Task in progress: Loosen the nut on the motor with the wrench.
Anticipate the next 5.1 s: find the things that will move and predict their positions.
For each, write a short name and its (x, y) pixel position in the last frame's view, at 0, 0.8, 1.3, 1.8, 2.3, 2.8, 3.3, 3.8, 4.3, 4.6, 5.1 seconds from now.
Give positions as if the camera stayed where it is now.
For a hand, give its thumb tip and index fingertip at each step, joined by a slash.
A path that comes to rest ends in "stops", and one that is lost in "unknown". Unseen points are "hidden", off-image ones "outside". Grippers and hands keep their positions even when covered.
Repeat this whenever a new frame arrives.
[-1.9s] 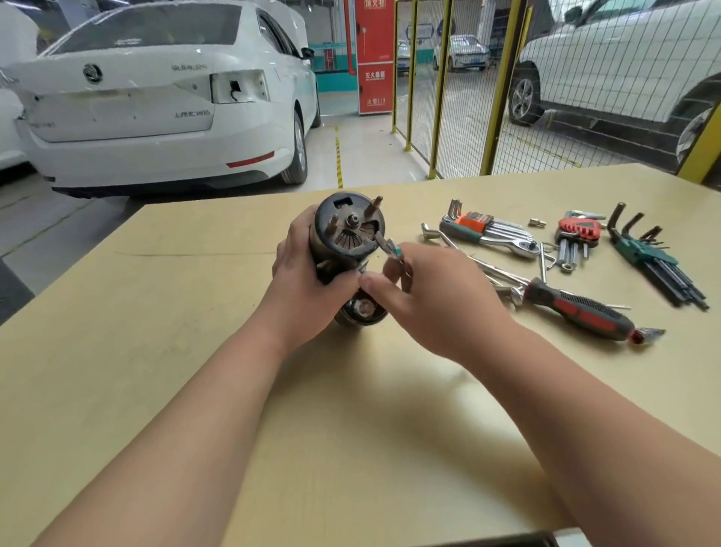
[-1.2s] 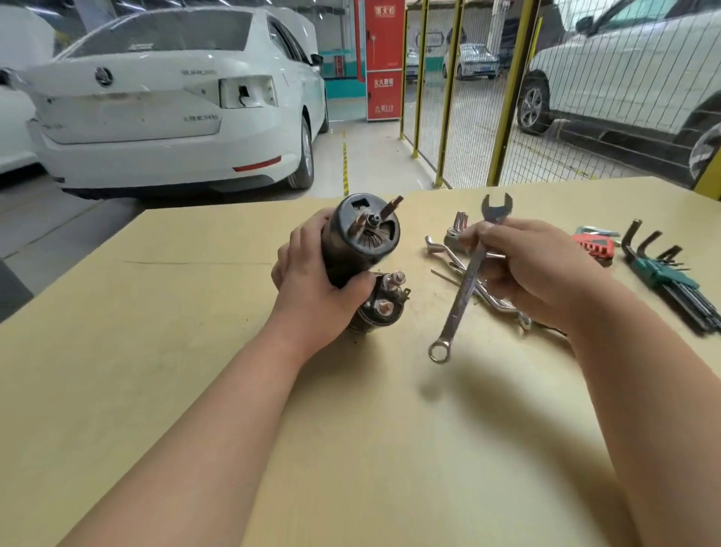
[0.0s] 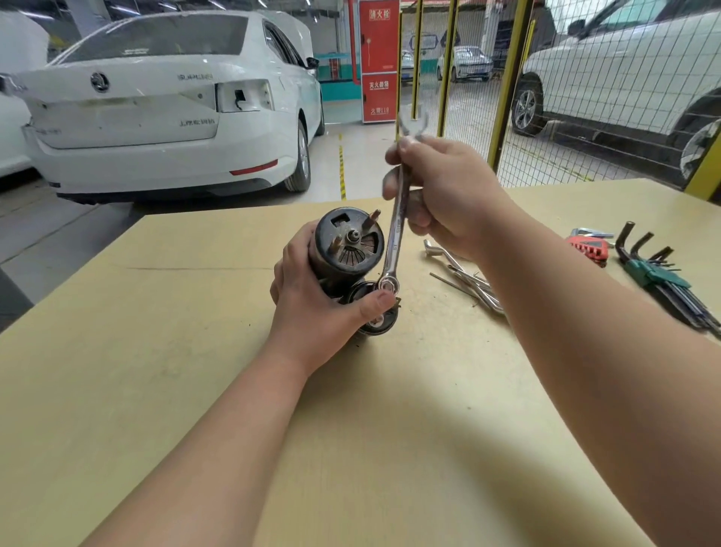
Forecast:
silver combination wrench: (400, 206) (436, 231) (440, 221) (450, 253) (416, 170) (458, 260) (423, 218) (455, 240) (438, 235) (388, 202) (450, 251)
right hand: (405, 143)/(389, 162) (461, 191)/(441, 198) (464, 173)/(445, 180) (488, 225)/(471, 225) (435, 106)/(415, 122) (499, 235)/(484, 235) (436, 173)/(421, 183) (486, 202)/(467, 205) (466, 197)/(449, 201) (383, 149)/(371, 168) (481, 222)/(468, 223)

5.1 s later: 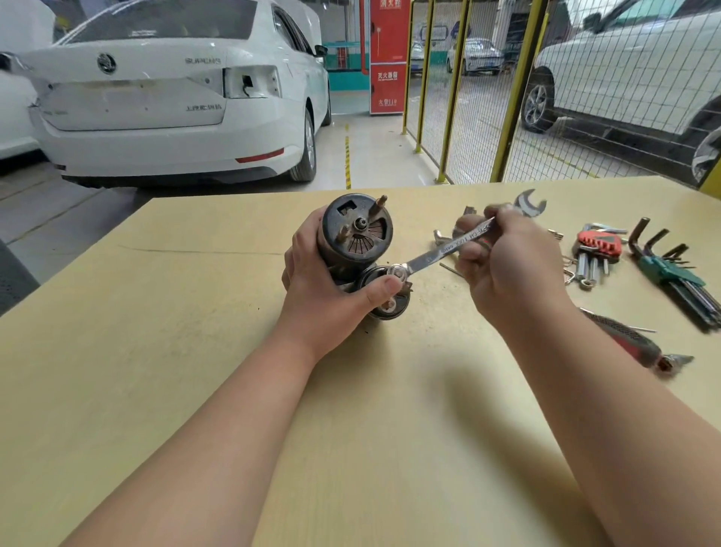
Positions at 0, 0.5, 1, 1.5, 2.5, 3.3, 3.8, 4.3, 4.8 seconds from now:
silver combination wrench: (464, 239) (430, 194) (464, 217) (407, 185) (391, 161) (503, 249) (506, 264) (500, 262) (471, 210)
small metal nut: (398, 273) (397, 271) (398, 270) (409, 270) stops
left hand: (398, 281)/(333, 213) (403, 281)/(336, 209) (405, 286)/(341, 209) (411, 292)/(353, 213) (408, 287)/(355, 214) (406, 276)/(356, 217) (405, 281)/(355, 218) (405, 279)/(352, 220) (411, 283)/(357, 215)
right hand: (497, 210)/(484, 211) (443, 145)/(424, 159) (500, 170)/(481, 178) (395, 125)/(387, 153) (374, 95)/(368, 122) (482, 240)/(465, 237) (456, 262)/(448, 255) (456, 263)/(440, 258) (438, 235)/(431, 237)

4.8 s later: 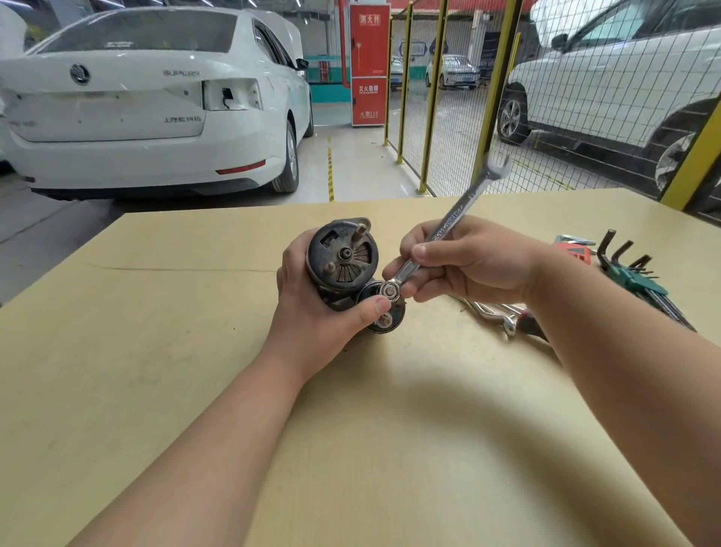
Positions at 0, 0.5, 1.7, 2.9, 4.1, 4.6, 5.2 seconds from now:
silver combination wrench: (444, 228) (402, 214) (405, 201) (399, 206) (409, 208) (459, 236) (465, 253)
right hand: (412, 253)/(406, 255) (383, 252)/(386, 252) (390, 214)/(385, 243) (380, 215)/(379, 243) (388, 214)/(384, 244) (441, 227)/(424, 247) (438, 243)/(423, 259)

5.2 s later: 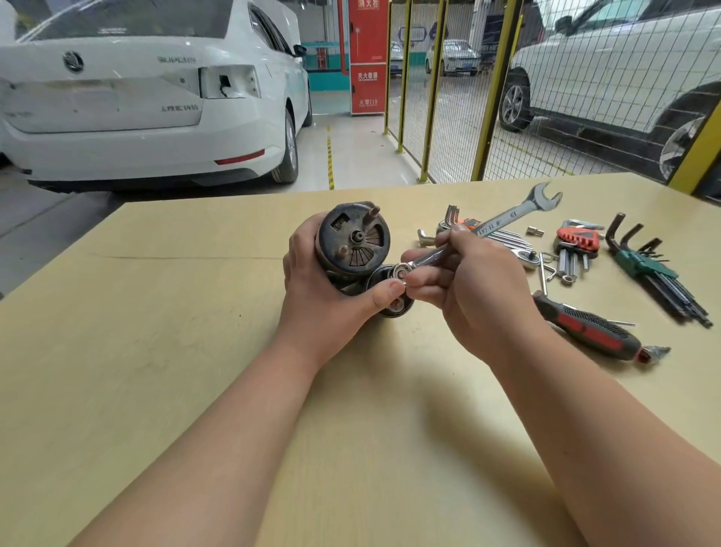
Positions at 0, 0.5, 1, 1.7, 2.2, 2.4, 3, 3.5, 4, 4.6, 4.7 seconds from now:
silver combination wrench: (475, 235) (397, 177) (482, 238) (399, 183) (463, 209) (467, 221) (459, 216) (462, 157) (484, 251) (396, 182) (406, 181)
right hand: (447, 226)/(432, 241) (380, 191)/(385, 219) (457, 226)/(438, 240) (382, 198)/(387, 226) (441, 205)/(426, 226) (446, 216)/(429, 234) (436, 215)/(422, 234) (438, 159)/(422, 189) (461, 237)/(440, 247) (389, 200)/(391, 229) (392, 193)/(394, 226)

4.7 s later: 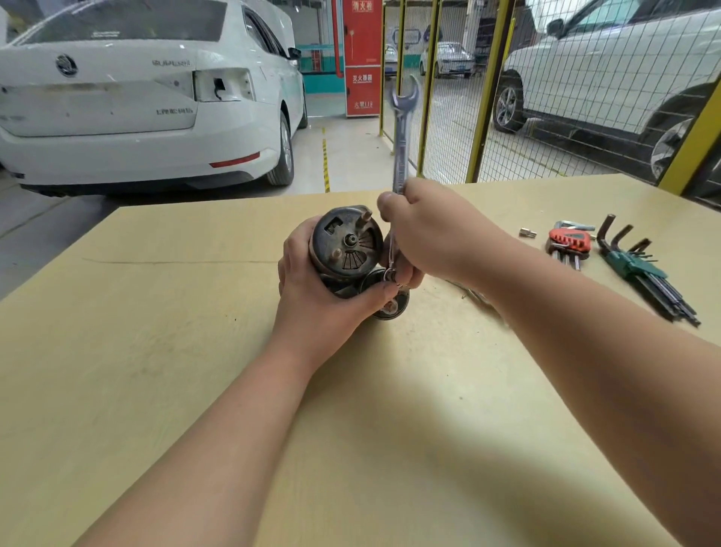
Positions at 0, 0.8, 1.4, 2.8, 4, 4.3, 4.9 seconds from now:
silver combination wrench: (399, 185) (464, 229) (412, 182) (385, 179) (458, 228) stops
right hand: (385, 197)/(387, 229) (441, 224)/(424, 242) (391, 196)/(391, 221) (368, 192)/(377, 220) (435, 221)/(415, 244) (439, 222)/(429, 235) (434, 221)/(424, 235)

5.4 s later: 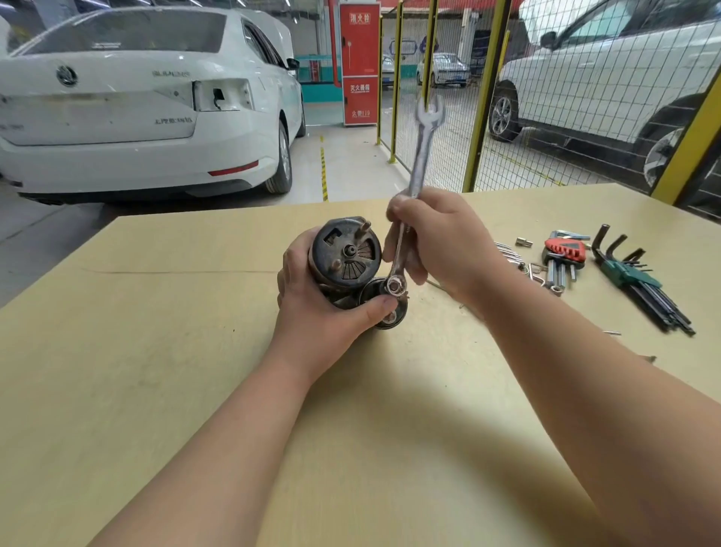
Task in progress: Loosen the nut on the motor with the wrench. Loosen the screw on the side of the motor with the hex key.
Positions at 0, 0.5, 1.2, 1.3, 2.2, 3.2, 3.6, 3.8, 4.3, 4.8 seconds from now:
black starter motor: (349, 273) (350, 273) (348, 273) (348, 273) (325, 298) (323, 315) (322, 318) (302, 323) (287, 324) (291, 324)
silver combination wrench: (413, 196) (415, 247) (411, 268) (409, 269) (481, 315) (488, 319) stops
small metal nut: (395, 285) (386, 286) (390, 286) (389, 285) (335, 349) hidden hidden hidden hidden hidden
silver hex key: (532, 282) (532, 282) (532, 282) (532, 282) (532, 282) (532, 282) (532, 282) (532, 282) (532, 282) (553, 220)
left hand: (395, 301)/(334, 231) (373, 289)/(325, 232) (369, 287)/(321, 232) (370, 287)/(323, 233) (278, 321)/(306, 272) (312, 304)/(307, 289) (353, 256)/(329, 259) (326, 263)/(320, 285) (309, 266)/(309, 291) (311, 265)/(311, 291)
right hand: (394, 197)/(387, 220) (384, 293)/(413, 270) (372, 292)/(413, 283) (375, 286)/(404, 286) (465, 304)/(470, 309) (420, 287)/(408, 286) (395, 273)/(392, 271) (391, 320)/(379, 275) (557, 253)/(553, 260) (553, 233)/(551, 252)

